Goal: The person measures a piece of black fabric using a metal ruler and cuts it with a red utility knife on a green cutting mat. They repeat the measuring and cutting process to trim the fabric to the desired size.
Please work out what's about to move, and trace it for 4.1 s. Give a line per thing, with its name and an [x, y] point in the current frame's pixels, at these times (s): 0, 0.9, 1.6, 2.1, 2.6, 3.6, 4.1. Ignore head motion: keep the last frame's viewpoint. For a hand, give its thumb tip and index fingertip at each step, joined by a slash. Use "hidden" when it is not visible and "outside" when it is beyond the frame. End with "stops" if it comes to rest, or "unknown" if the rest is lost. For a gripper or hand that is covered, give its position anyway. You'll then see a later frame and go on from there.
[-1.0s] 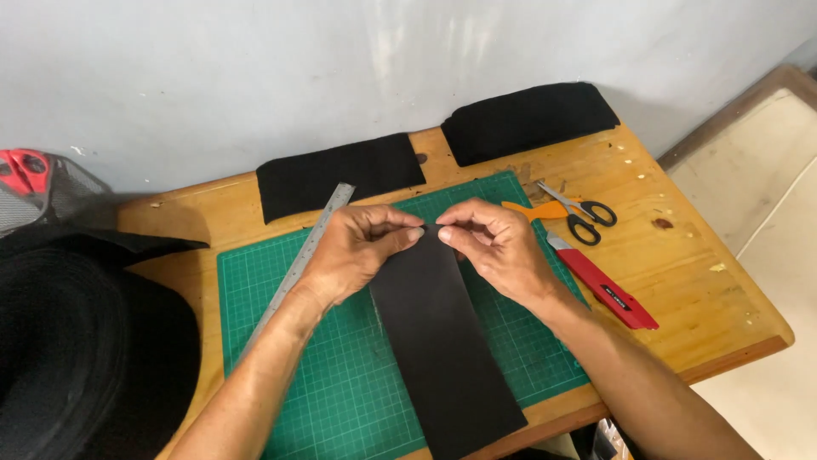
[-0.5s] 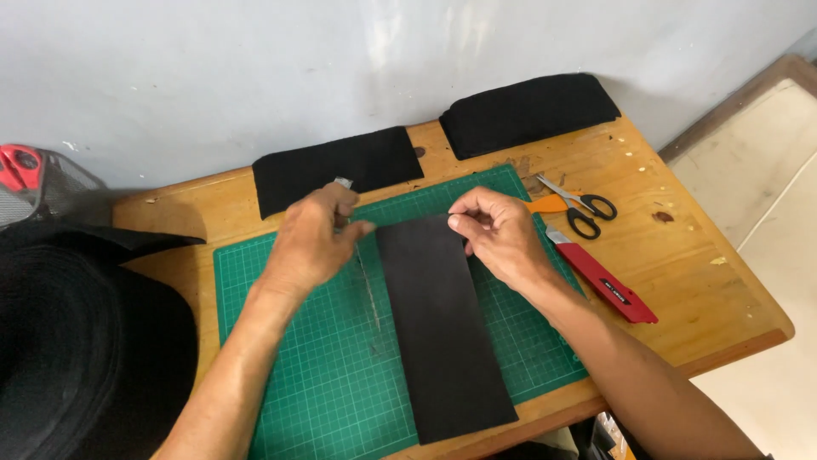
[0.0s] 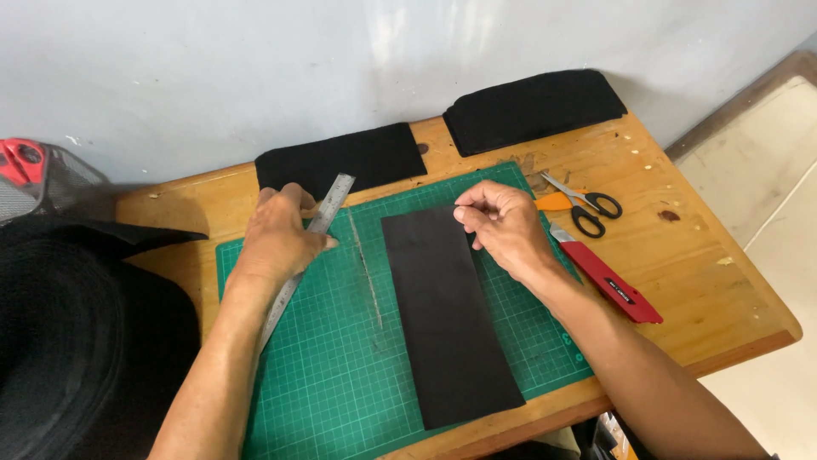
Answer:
metal ruler: [295, 271] [373, 264] [430, 312] [415, 316] [419, 315] [421, 316] [429, 302]
left hand: [329, 247]/[311, 211] [370, 188]/[358, 177] [429, 282]/[410, 233] [421, 291]/[402, 244] [427, 293]/[406, 243] [454, 327]/[413, 242] [450, 323]/[410, 237]
right hand: [460, 214]/[457, 207] [450, 213]/[446, 209] [441, 212]/[433, 208] [420, 214]/[413, 214] [422, 209]/[413, 204] [423, 214]/[414, 210] [427, 206]/[419, 206]

